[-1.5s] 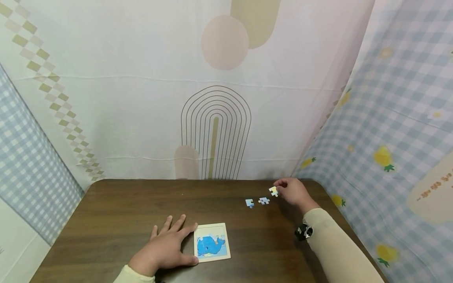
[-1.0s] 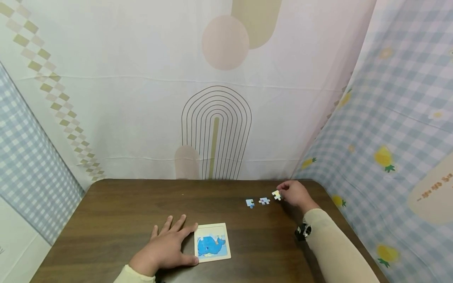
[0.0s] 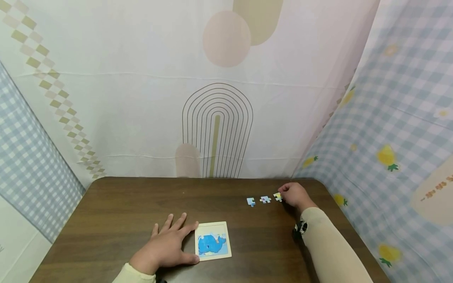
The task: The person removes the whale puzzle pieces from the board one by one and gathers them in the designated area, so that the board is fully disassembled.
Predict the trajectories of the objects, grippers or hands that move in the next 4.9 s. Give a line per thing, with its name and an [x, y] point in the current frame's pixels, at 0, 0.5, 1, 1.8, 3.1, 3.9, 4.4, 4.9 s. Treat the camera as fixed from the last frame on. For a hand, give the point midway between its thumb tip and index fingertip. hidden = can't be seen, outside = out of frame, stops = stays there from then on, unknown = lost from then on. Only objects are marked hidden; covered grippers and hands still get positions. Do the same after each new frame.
right hand: [282, 193] [282, 194] [273, 189] [231, 212] [204, 241] stops

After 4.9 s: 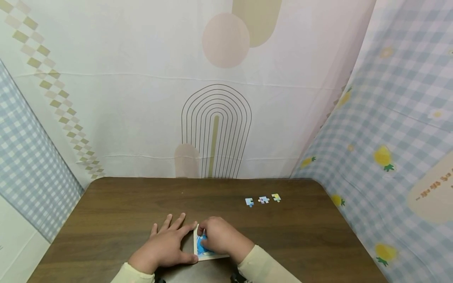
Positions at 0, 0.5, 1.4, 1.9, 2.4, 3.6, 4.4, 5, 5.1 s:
blue whale head puzzle piece: [201, 240] [201, 239] [202, 238] [210, 227] [230, 213] [253, 219] stops
right hand: [203, 239] [203, 238] [205, 235] [214, 222] [233, 210] [256, 216] stops

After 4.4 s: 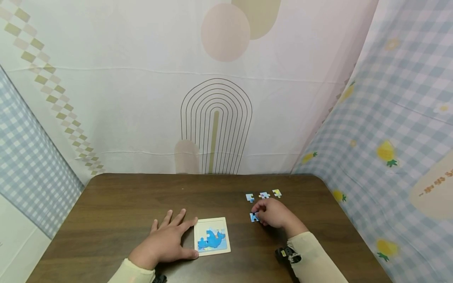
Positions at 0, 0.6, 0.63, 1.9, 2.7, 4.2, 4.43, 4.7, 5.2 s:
right hand: [257, 214] [257, 214] [257, 214] [225, 224] [209, 232] [212, 235] [212, 236] [211, 236] [208, 234]

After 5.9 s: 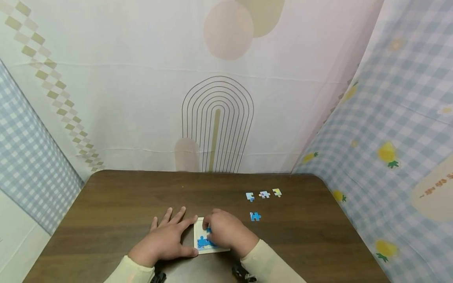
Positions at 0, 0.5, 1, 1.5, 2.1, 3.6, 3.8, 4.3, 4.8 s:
blue whale body puzzle piece: [210, 231] [210, 231] [211, 230] [213, 230] [229, 225] [270, 216] stops
right hand: [208, 232] [210, 233] [210, 232] [213, 231] [229, 222] [271, 211] [273, 210] stops

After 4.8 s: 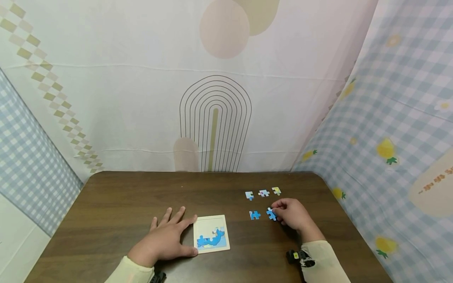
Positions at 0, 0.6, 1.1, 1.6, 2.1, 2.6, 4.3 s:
right hand: [274, 209] [274, 209] [258, 209] [230, 225] [222, 232] stops

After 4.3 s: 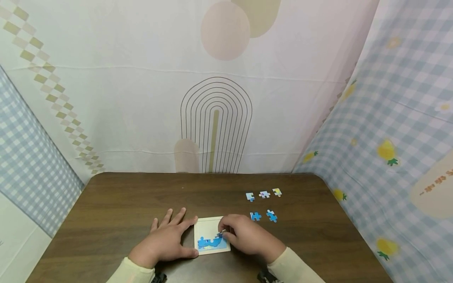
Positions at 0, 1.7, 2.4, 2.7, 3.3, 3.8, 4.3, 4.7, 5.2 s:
blue and white whale tail puzzle piece: [222, 232] [270, 201] [284, 204] [284, 208] stops
right hand: [223, 233] [275, 196] [288, 201] [289, 205] [289, 207] [289, 208] [289, 208] [288, 204] [264, 202]

